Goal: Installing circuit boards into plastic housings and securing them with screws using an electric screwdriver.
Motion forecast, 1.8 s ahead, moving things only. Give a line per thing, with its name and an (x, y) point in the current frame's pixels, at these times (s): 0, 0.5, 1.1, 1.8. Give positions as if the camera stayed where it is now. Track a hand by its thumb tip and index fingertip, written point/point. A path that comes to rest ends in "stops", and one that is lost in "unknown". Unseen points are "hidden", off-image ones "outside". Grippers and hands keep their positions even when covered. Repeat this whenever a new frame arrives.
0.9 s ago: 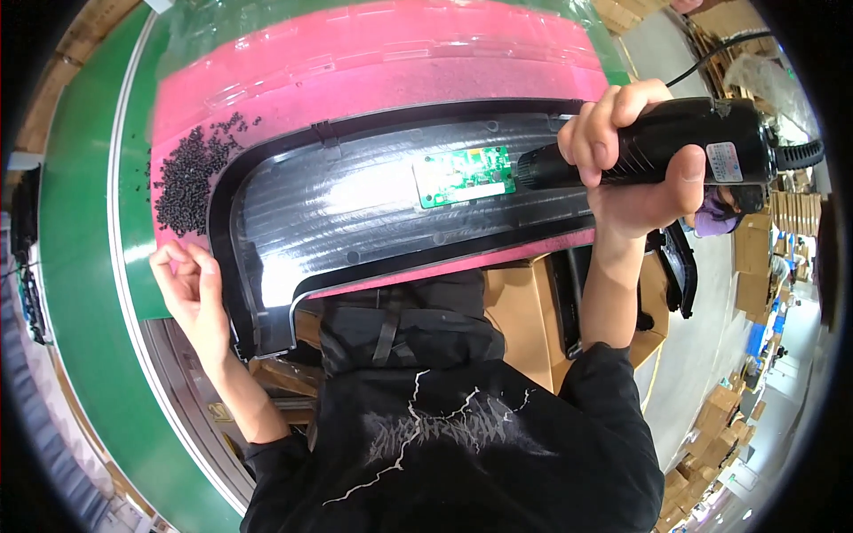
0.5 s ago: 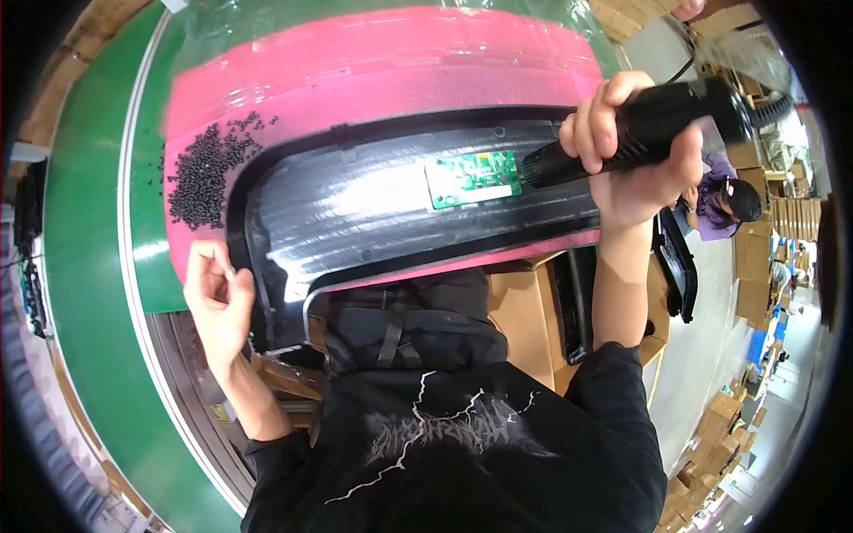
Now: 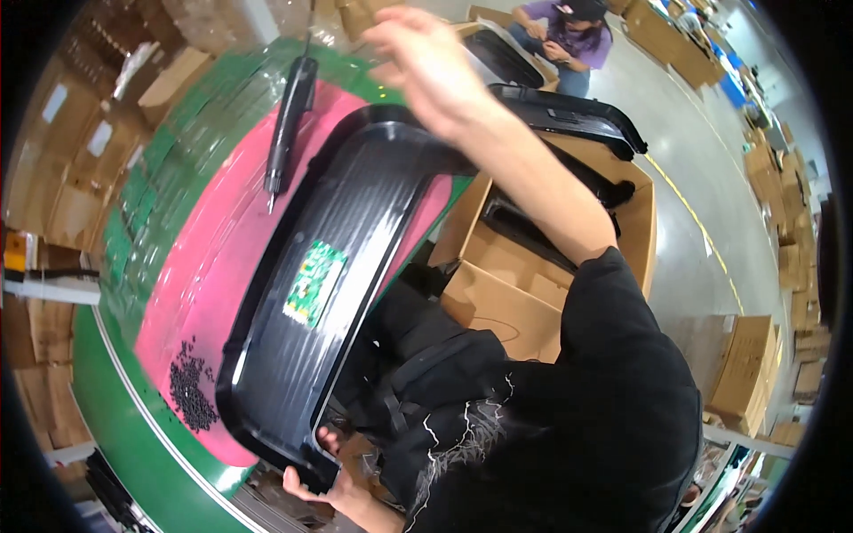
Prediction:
black plastic housing with green circuit board: (333, 266) (115, 472) outside outside
empty black plastic housing: (566, 117) (563, 116) (577, 76) (320, 283)
left hand: (281, 469)/(299, 428) outside outside (247, 393)/(242, 392)
right hand: (370, 35)/(377, 21) (546, 141)/(550, 118) (576, 110)/(576, 95) (238, 266)/(194, 263)

